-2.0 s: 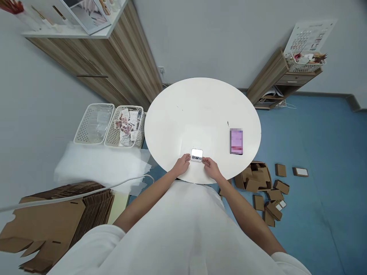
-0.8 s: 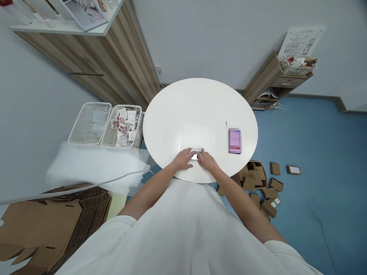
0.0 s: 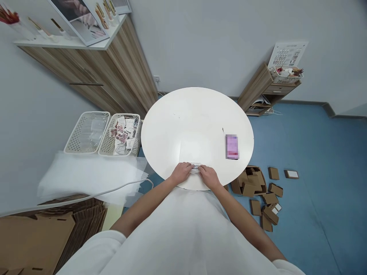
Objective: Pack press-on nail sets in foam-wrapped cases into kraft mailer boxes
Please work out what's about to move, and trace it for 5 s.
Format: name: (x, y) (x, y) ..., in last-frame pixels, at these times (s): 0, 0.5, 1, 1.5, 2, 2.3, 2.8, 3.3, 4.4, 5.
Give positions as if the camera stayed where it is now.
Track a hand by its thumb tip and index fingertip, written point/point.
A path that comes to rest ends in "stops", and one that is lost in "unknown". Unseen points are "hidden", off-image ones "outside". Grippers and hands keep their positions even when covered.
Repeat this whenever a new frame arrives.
left hand: (189, 172)/(195, 167) (191, 167)/(193, 166) (191, 156)/(191, 158) (187, 158)/(188, 151) (191, 163)/(192, 161) (188, 155)/(190, 156) (188, 157)/(194, 155) (196, 171)/(199, 161) (195, 172)/(198, 161) (193, 169)/(196, 162)
right hand: (201, 172)/(197, 169) (203, 167)/(200, 164) (202, 156)/(199, 156) (204, 157)/(202, 152) (203, 162)/(201, 164) (203, 159)/(201, 156) (206, 162)/(199, 160) (202, 172)/(200, 168) (205, 161)/(206, 162) (198, 163)/(195, 159)

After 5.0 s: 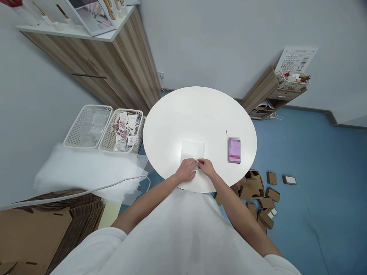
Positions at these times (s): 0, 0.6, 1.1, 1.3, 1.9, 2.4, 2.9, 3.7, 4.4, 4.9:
white foam wrapping sheet: (193, 154) (193, 155) (194, 156) (196, 155) (199, 155) (198, 155) (198, 155) (197, 163) stops
left hand: (194, 171)/(198, 164) (189, 175)/(186, 165) (188, 163)/(178, 162) (192, 166)/(191, 164) (197, 175)/(202, 167) (195, 174)/(199, 163) (193, 171)/(199, 164) (195, 172)/(194, 168) (190, 164)/(190, 162) (189, 164)/(187, 162)
right hand: (200, 165)/(196, 161) (199, 169)/(196, 164) (198, 168)/(196, 164) (198, 168)/(196, 163) (202, 164)/(200, 160) (201, 162)/(197, 161) (199, 171)/(196, 161) (198, 170)/(198, 170) (201, 164)/(204, 160) (204, 168)/(204, 167)

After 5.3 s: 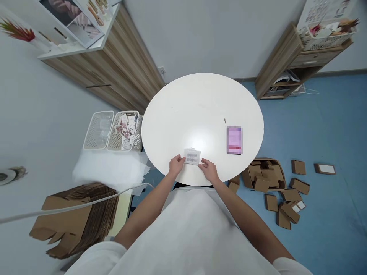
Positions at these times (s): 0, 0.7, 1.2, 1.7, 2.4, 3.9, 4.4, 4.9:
clear press-on nail case: (193, 157) (185, 151) (159, 139) (150, 132) (149, 132) (149, 132) (149, 132) (153, 132)
white foam wrapping sheet: (193, 156) (185, 150) (160, 138) (151, 131) (150, 132) (150, 132) (150, 132) (153, 132)
left hand: (184, 158)/(181, 156) (178, 154)/(178, 153) (156, 147)/(155, 141) (148, 142)/(146, 134) (148, 144)/(143, 136) (132, 183)/(132, 178) (116, 154)/(116, 151) (137, 137)/(140, 132)
right hand: (200, 165)/(202, 159) (191, 155)/(191, 150) (162, 148)/(165, 140) (152, 142)/(156, 132) (155, 145)/(160, 136) (141, 167)/(142, 165) (126, 148)/(128, 144) (149, 136)/(154, 131)

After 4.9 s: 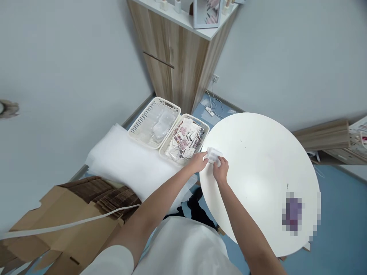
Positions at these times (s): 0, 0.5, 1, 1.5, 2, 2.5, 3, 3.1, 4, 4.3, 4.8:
kraft mailer box blank: (57, 228) (57, 228) (57, 228) (79, 228) (78, 230) (71, 237) (63, 248) (60, 253) (56, 255) (82, 241) (217, 201)
left hand: (207, 159)/(208, 154) (201, 162)/(203, 152) (94, 232)/(65, 239) (122, 236)/(115, 228) (103, 260)/(107, 247) (90, 267)/(100, 253) outside outside outside outside (188, 229)/(186, 212)
right hand: (216, 162)/(219, 157) (207, 158)/(210, 149) (125, 210)/(118, 199) (116, 217)/(113, 214) (116, 215)/(117, 211) (102, 255)/(110, 239) outside/(97, 251) outside/(101, 240) outside/(90, 249) (132, 267)/(136, 238) (250, 233)/(249, 224)

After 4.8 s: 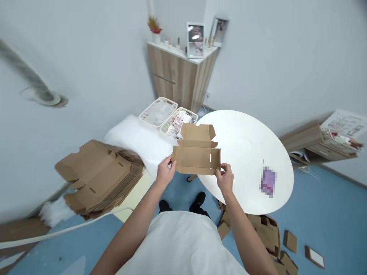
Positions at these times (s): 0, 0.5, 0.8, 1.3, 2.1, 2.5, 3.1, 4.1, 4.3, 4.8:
kraft mailer box blank: (197, 150) (239, 165) (238, 166) (237, 166) (235, 167) (235, 167) (234, 166) (233, 170) stops
left hand: (175, 162)/(175, 155) (218, 165)/(218, 160) (218, 167)/(217, 163) (216, 169)/(207, 163) (216, 174)/(204, 161) (215, 178)/(208, 159) (214, 175)/(215, 175) stops
right hand: (218, 169)/(219, 166) (251, 187)/(251, 186) (250, 190)/(249, 189) (255, 188)/(259, 186) (246, 179)/(248, 172) (243, 176)/(243, 167) (248, 174)/(244, 169) (246, 183)/(240, 175) (244, 184)/(241, 175) (232, 186)/(238, 173)

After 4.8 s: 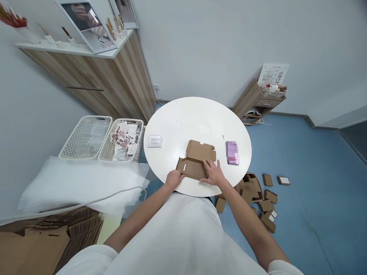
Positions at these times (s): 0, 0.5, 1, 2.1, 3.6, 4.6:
left hand: (184, 175)/(182, 176) (181, 170)/(173, 161) (178, 173)/(176, 164) (181, 169)/(181, 168) (189, 179)/(189, 159) (191, 180)/(189, 159)
right hand: (202, 178)/(203, 162) (201, 182)/(202, 161) (200, 182)/(201, 162) (197, 187)/(197, 164) (212, 173)/(215, 167) (206, 172)/(207, 167)

